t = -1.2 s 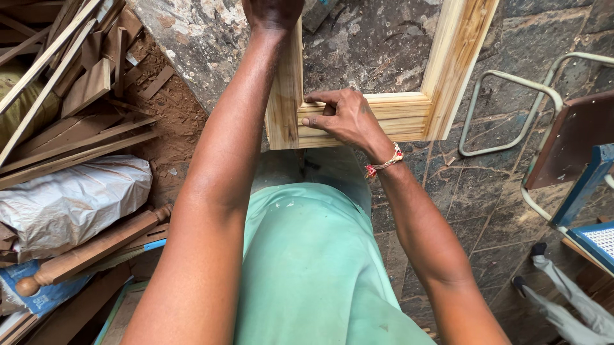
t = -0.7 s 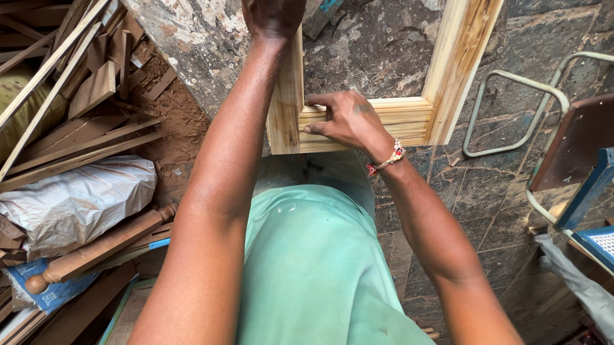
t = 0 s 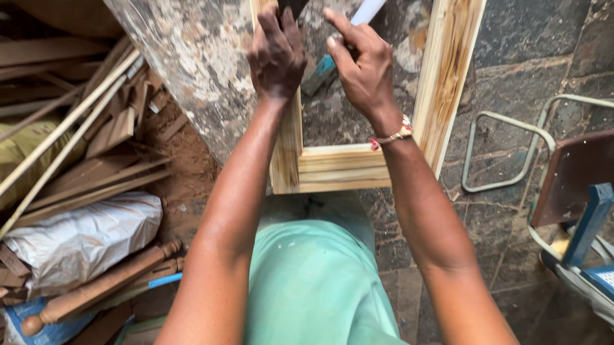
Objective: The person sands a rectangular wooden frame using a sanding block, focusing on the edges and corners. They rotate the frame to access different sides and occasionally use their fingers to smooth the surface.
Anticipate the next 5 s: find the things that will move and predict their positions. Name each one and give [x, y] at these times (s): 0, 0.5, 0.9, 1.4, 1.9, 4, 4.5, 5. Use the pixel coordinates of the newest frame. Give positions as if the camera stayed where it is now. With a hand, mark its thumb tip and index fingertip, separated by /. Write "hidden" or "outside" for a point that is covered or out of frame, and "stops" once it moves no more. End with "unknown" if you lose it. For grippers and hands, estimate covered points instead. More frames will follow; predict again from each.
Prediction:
dark flat putty scraper: [291, 8] outside [293, 1] hidden hidden hidden outside outside
left hand: [285, 17]/[279, 14] [286, 18]/[276, 13] [289, 21]/[275, 19] [290, 38]/[264, 11] [302, 40]/[272, 20] [293, 38]/[274, 25] [286, 12]/[280, 14] [278, 2]/outside
right hand: [332, 44]/[328, 14] [297, 7]/outside [336, 66]/[322, 54] [332, 152]/[312, 148] [326, 151]/[312, 148] [441, 138]/[422, 135] [445, 155]/[430, 140] [429, 180]/[428, 162]

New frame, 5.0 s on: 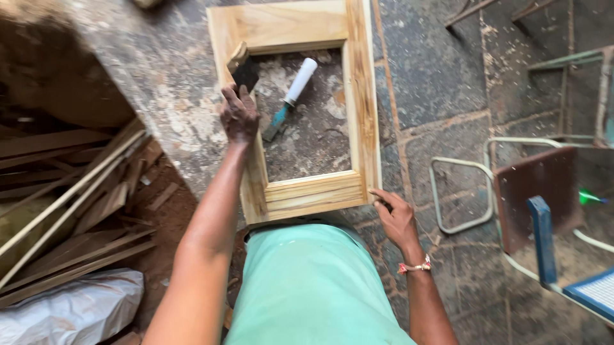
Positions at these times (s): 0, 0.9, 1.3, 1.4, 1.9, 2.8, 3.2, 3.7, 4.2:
rectangular wooden frame: [362, 107] [360, 107] [363, 106] [361, 107] [328, 80] [279, 59] [277, 61] [246, 64] [246, 71]
dark flat putty scraper: [244, 70] [212, 138] [270, 109] [274, 114] [254, 125] [256, 138] [219, 130] [273, 150] [170, 112]
white-handled teal chisel: [289, 101] [289, 101] [289, 101] [289, 101] [289, 101] [252, 99] [246, 104] [240, 122] [241, 125]
left hand: [241, 87]/[234, 87] [221, 150]/[209, 141] [260, 110]/[254, 104] [262, 111]/[257, 106] [236, 127]/[231, 133] [243, 150]/[242, 147] [209, 138]/[204, 140] [259, 166]/[258, 165] [177, 128]/[178, 133]
right hand: [377, 202]/[373, 188] [304, 197]/[285, 165] [311, 209]/[316, 174] [316, 204]/[319, 175] [338, 175]/[335, 150] [320, 169]/[295, 140] [283, 209]/[282, 170] [359, 166]/[372, 130] [367, 128]/[370, 93]

